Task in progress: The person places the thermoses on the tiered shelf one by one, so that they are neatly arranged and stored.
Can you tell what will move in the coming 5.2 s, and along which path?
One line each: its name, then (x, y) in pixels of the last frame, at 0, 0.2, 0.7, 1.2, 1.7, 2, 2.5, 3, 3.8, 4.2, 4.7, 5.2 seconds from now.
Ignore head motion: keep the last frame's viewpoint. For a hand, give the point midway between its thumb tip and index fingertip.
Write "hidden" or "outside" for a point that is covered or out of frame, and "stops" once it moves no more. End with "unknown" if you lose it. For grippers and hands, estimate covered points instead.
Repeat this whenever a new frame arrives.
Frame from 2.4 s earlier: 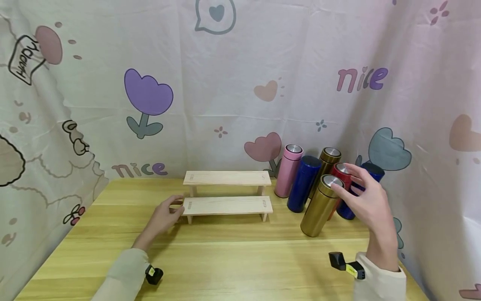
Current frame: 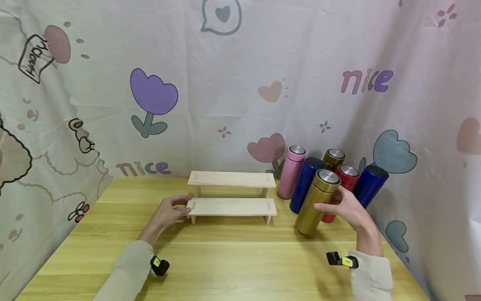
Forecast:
gold thermos: (317, 202) (312, 200) (296, 185) (274, 171) (257, 160) (249, 154) (237, 148) (223, 150) (212, 150) (208, 149) stops
right hand: (317, 197) (312, 194) (296, 180) (271, 164) (253, 153) (244, 146) (231, 139) (216, 141) (206, 140) (202, 140) stops

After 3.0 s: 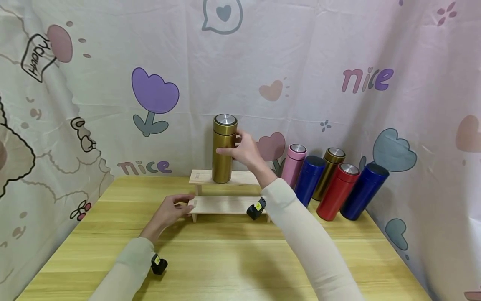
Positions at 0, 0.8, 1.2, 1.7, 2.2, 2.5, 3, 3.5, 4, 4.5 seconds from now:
gold thermos: (224, 149) (213, 149) (209, 148) stops
right hand: (217, 140) (207, 139) (203, 138) (201, 138) (200, 139) (200, 138) (201, 139) (203, 140) (222, 154) (251, 162)

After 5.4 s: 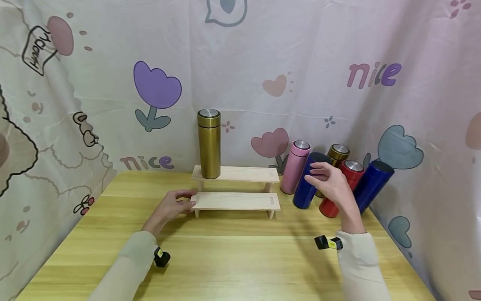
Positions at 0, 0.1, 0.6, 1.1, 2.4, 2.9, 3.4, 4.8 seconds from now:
blue thermos: (310, 181) (310, 181) (310, 181) (310, 181) (311, 182) (310, 176) (307, 166) (270, 144)
right hand: (305, 171) (308, 172) (321, 178) (318, 183) (308, 184) (309, 178) (303, 168) (266, 145)

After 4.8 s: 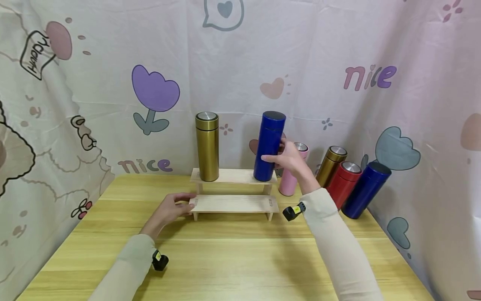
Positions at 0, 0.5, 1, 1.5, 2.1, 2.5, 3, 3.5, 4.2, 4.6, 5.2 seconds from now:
blue thermos: (268, 146) (252, 147) (244, 147) (240, 148) stops
right hand: (264, 147) (248, 148) (239, 148) (236, 149) (235, 150) (235, 150) (239, 154) (253, 159) (281, 164) (297, 169) (324, 177)

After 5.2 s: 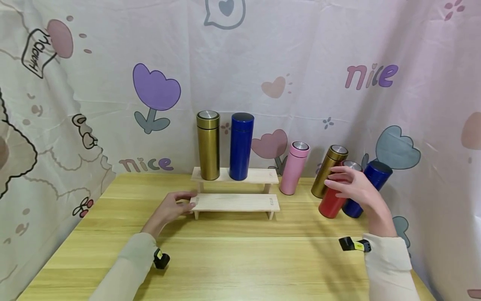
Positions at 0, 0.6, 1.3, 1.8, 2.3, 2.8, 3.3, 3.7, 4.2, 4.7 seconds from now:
red thermos: (339, 191) (339, 191) (339, 191) (340, 190) (340, 190) (336, 190) (327, 184) (319, 176) (309, 166) (297, 153)
right hand: (325, 176) (341, 195) (347, 198) (340, 197) (335, 195) (332, 195) (323, 189) (314, 181) (303, 172) (292, 160)

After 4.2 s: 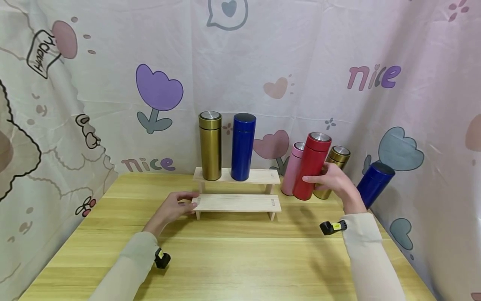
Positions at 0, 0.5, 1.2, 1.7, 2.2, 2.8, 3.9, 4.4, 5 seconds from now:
red thermos: (311, 166) (299, 154) (280, 149) (272, 149) stops
right hand: (304, 173) (293, 161) (273, 156) (266, 155) (265, 154) (266, 154) stops

